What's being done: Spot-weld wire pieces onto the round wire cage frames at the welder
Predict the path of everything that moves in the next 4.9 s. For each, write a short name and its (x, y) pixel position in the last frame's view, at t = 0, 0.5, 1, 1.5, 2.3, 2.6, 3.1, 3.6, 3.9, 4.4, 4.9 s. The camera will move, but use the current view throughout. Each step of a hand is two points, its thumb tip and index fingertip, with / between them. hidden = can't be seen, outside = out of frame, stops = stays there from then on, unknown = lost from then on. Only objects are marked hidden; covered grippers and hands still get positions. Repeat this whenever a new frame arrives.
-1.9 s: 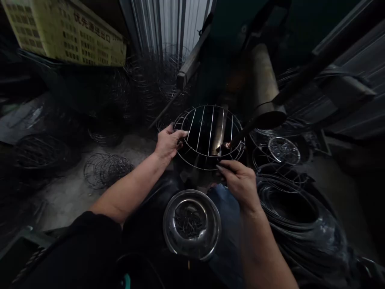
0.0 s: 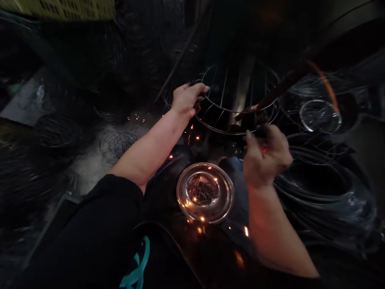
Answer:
round wire cage frame: (236, 100) (233, 99) (234, 100) (235, 103) (236, 94) (238, 93) (239, 96) (239, 97) (240, 99) (234, 136) (229, 145)
steel bowl of short wire pieces: (205, 193) (205, 193) (205, 193) (205, 193) (205, 193) (205, 193) (205, 193) (205, 193) (205, 193) (202, 202) (200, 223)
short wire piece: hidden hidden hidden (245, 152) (241, 123) (242, 120) (241, 120) (238, 123) (239, 124) hidden hidden
left hand: (208, 87)/(198, 89) (206, 91)/(196, 91) (205, 94)/(195, 92) (208, 97)/(197, 95) (210, 91)/(199, 86) (213, 87)/(201, 85) (212, 86)/(203, 85) (211, 89)/(203, 82) (212, 89)/(203, 88) (198, 128)/(197, 113) (189, 145)/(192, 133)
right hand: (243, 138)/(243, 135) (207, 193)/(200, 192) (264, 186)/(256, 187) (252, 158)/(243, 155) (244, 124)/(245, 125) (245, 121)/(245, 122) (245, 122)/(245, 121) (243, 126)/(244, 125) (242, 125)/(246, 124) (227, 189)/(221, 174) (232, 214)/(223, 196)

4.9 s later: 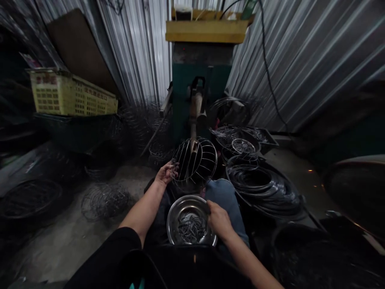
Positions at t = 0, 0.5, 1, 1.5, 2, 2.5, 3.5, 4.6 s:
round wire cage frame: (196, 162) (195, 161) (196, 161) (186, 153) (194, 161) (192, 164) (194, 153) (199, 153)
steel bowl of short wire pieces: (192, 222) (194, 223) (193, 222) (191, 220) (188, 213) (189, 213) (193, 216) (193, 216)
left hand: (173, 167)/(174, 160) (176, 165)/(180, 162) (182, 169)/(179, 162) (176, 157)/(173, 143) (177, 160)/(178, 149) (176, 160)/(176, 149) (181, 155)/(178, 145) (181, 159)/(179, 153)

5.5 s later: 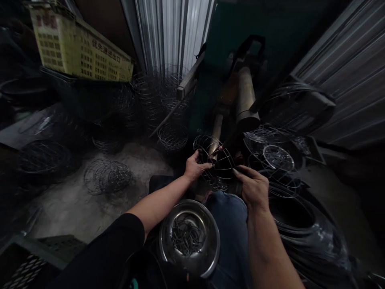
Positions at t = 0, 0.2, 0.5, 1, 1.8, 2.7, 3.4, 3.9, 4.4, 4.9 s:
left hand: (215, 166)/(208, 153) (215, 168)/(208, 157) (211, 162)/(207, 156) (213, 162)/(209, 158) (209, 160)/(206, 161) (205, 156)/(204, 161) (211, 181)/(211, 166) (210, 173)/(212, 157) (213, 173)/(211, 156) (215, 173)/(209, 153)
right hand: (234, 169)/(237, 167) (235, 176)/(237, 173) (231, 164)/(234, 162) (233, 163)/(235, 161) (237, 170)/(238, 167) (236, 167)/(238, 164) (246, 187)/(247, 182) (234, 172)/(235, 169) (236, 172)/(238, 169) (238, 176)/(240, 172)

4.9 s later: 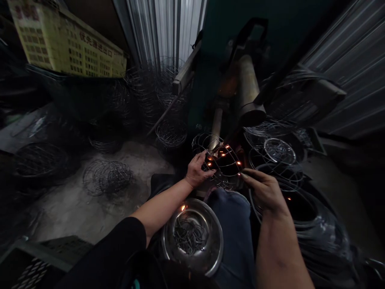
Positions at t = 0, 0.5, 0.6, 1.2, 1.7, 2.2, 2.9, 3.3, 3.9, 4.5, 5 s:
left hand: (215, 170)/(208, 150) (216, 169)/(202, 149) (217, 171)/(203, 150) (214, 165)/(204, 152) (211, 161)/(204, 154) (211, 161)/(203, 154) (210, 159)/(203, 158) (206, 155)/(203, 158) (205, 157)/(205, 158) stops
right hand: (239, 173)/(241, 169) (236, 161)/(238, 158) (238, 168)/(240, 165) (237, 169)/(239, 165) (233, 160)/(234, 158) (237, 169)/(241, 165) (238, 167)/(240, 162) (228, 153)/(231, 151) (228, 152)/(231, 150) (239, 160)/(240, 156) (234, 158)/(237, 156)

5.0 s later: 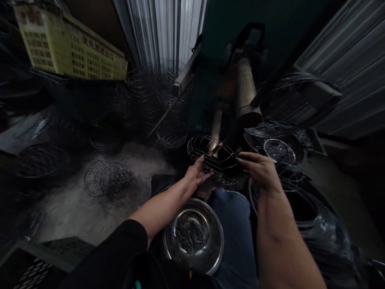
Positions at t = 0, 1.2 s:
left hand: (203, 157)/(206, 161) (215, 177)/(214, 161)

